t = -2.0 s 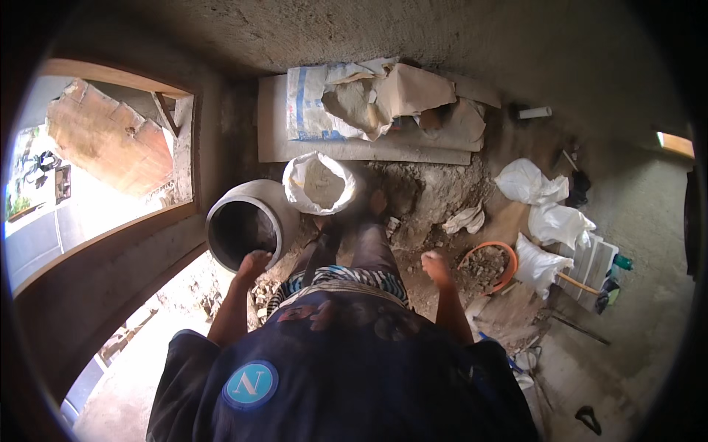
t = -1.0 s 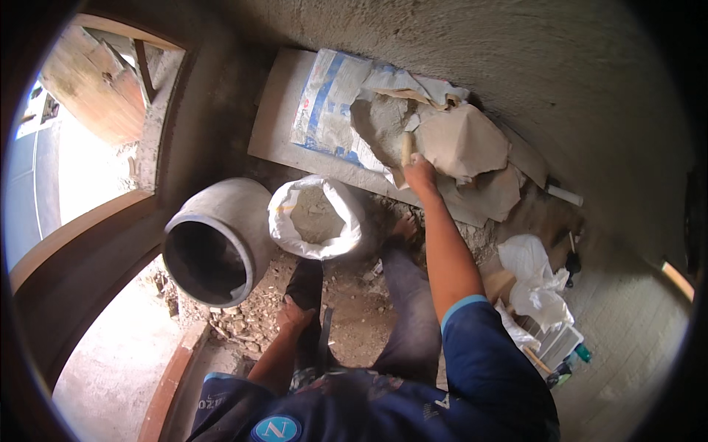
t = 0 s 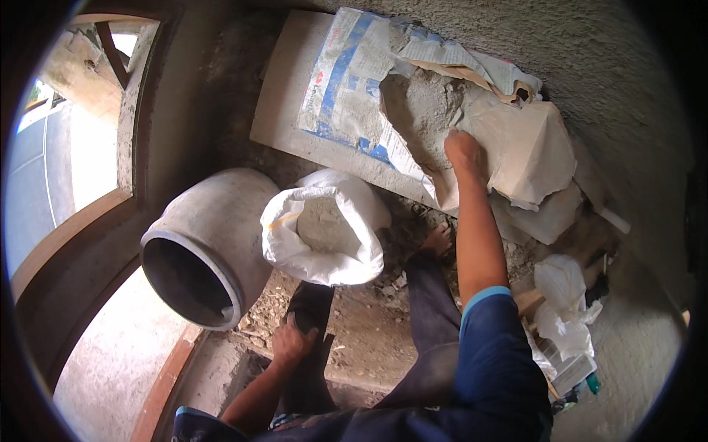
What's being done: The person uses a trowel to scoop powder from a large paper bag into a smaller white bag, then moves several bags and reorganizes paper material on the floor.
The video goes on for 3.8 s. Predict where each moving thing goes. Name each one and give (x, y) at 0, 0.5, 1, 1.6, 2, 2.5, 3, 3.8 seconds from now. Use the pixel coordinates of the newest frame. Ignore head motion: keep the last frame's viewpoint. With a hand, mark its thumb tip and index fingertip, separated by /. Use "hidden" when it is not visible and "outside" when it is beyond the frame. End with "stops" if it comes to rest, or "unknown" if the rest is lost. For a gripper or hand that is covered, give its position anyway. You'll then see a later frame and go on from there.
trowel with wooden handle: (457, 122) (442, 118) (426, 114) (422, 124) (443, 130) (387, 239) (326, 263) (471, 155)
right hand: (453, 128)/(457, 141) (439, 127)/(444, 140) (424, 122)/(428, 134) (438, 135)/(439, 151) (462, 143)/(461, 160) (442, 238)/(446, 238) (354, 277)/(362, 263) (463, 174)/(476, 172)

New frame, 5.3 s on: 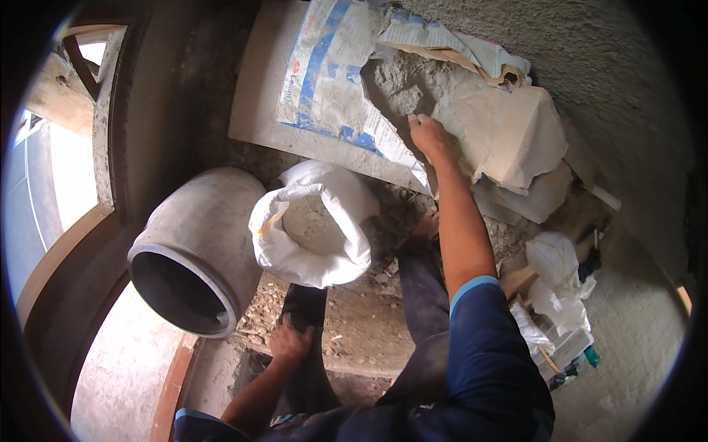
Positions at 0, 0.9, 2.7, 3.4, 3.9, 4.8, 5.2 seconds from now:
trowel with wooden handle: (413, 108) (407, 116) (343, 252) (452, 86) (430, 94) (396, 92) (406, 102)
right hand: (413, 116)/(418, 122) (418, 131)/(420, 139) (362, 303)/(369, 277) (443, 101)/(447, 107) (427, 102)/(431, 110) (404, 99)/(406, 111) (419, 118)/(417, 130)

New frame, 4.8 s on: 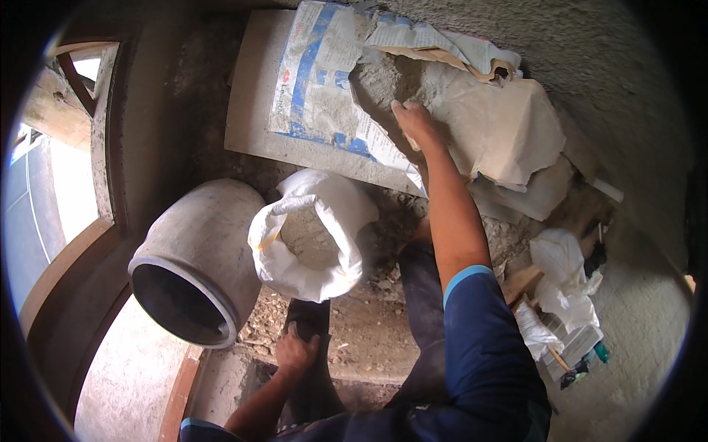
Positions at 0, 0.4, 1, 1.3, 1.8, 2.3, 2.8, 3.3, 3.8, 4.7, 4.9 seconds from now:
trowel with wooden handle: (389, 95) (399, 104) (429, 118) (427, 171) (329, 277) (328, 289) (444, 194) (436, 104) (402, 114) (404, 115) (421, 114)
right hand: (397, 102)/(400, 114) (413, 120)/(412, 133) (445, 143)/(440, 149) (451, 211)/(445, 208) (338, 299)/(337, 301) (337, 309)/(338, 310) (441, 248)/(448, 231) (430, 119)/(433, 127) (407, 128)/(412, 136) (420, 133)/(416, 141) (437, 136)/(431, 143)

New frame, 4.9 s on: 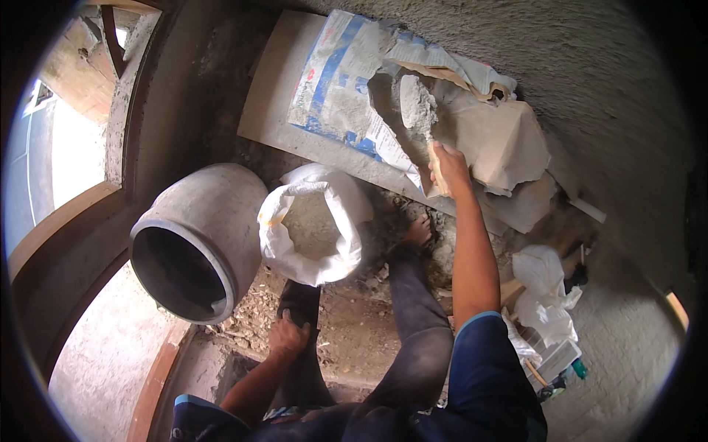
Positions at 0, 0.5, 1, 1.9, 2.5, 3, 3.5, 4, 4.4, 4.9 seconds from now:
trowel with wooden handle: (424, 124) (419, 171) (328, 257) (443, 136) (408, 109) (399, 108) (417, 118) (436, 133) (404, 209) (327, 254)
right hand: (436, 143)/(430, 150) (438, 204)/(431, 205) (338, 275)/(336, 278) (447, 172)/(453, 170) (410, 117)/(414, 124) (405, 114)/(405, 123) (428, 133)/(423, 141) (449, 156)/(442, 163) (425, 242)/(418, 239) (329, 266)/(328, 272)

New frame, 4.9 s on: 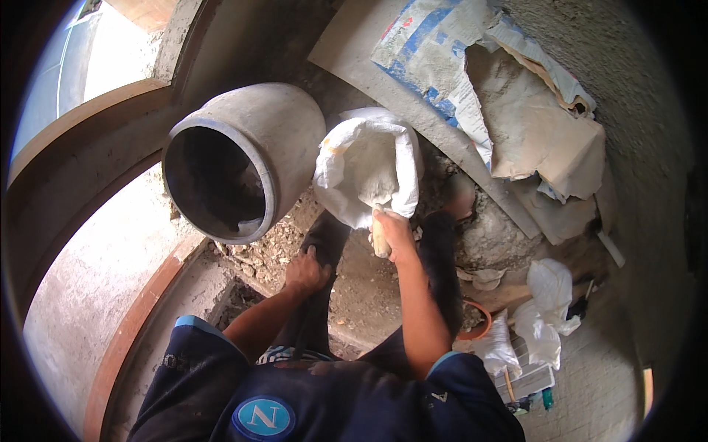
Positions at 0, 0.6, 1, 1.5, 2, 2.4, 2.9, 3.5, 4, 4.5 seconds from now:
trowel with wooden handle: (377, 199) (470, 204) (505, 130) (495, 128) (485, 134) (481, 133) (478, 128) (485, 108) (505, 114) (475, 172)
left hand: (328, 267)/(309, 247) (327, 267)/(308, 246) (328, 267)/(308, 245) (328, 264)/(309, 244) (328, 265)/(309, 243) (331, 265)/(311, 244) (330, 264)/(311, 243) (333, 263)/(313, 242) (333, 261)/(310, 241) (336, 177)/(330, 174)
right hand: (376, 212)/(373, 218) (470, 249)/(470, 234) (501, 148)/(502, 149) (491, 138)/(492, 148) (484, 139)/(484, 146) (481, 140)/(480, 144) (477, 138)/(475, 142) (493, 127)/(485, 135) (515, 135)/(507, 141) (493, 209)/(486, 205)

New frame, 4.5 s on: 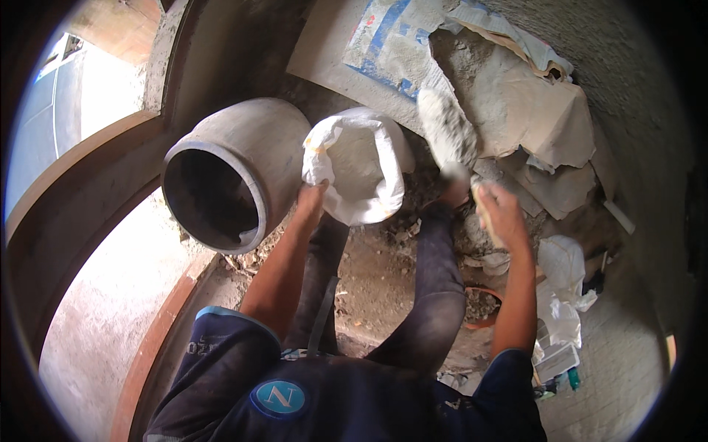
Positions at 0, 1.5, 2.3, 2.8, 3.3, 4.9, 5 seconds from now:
trowel with wooden handle: (457, 155) (498, 86) (458, 78) (449, 80) (486, 95) (512, 118) (508, 117)
left hand: (328, 178)/(323, 177) (325, 185)/(293, 161) (328, 264)/(306, 248) (327, 262)/(306, 245) (330, 250)/(309, 232) (321, 262)/(295, 243) (322, 266)/(297, 247)
right hand: (480, 188)/(474, 186) (494, 114)/(499, 116) (458, 88)/(461, 97) (460, 93)/(459, 103) (495, 115)/(490, 124) (500, 137)/(507, 135) (497, 136)/(502, 135)

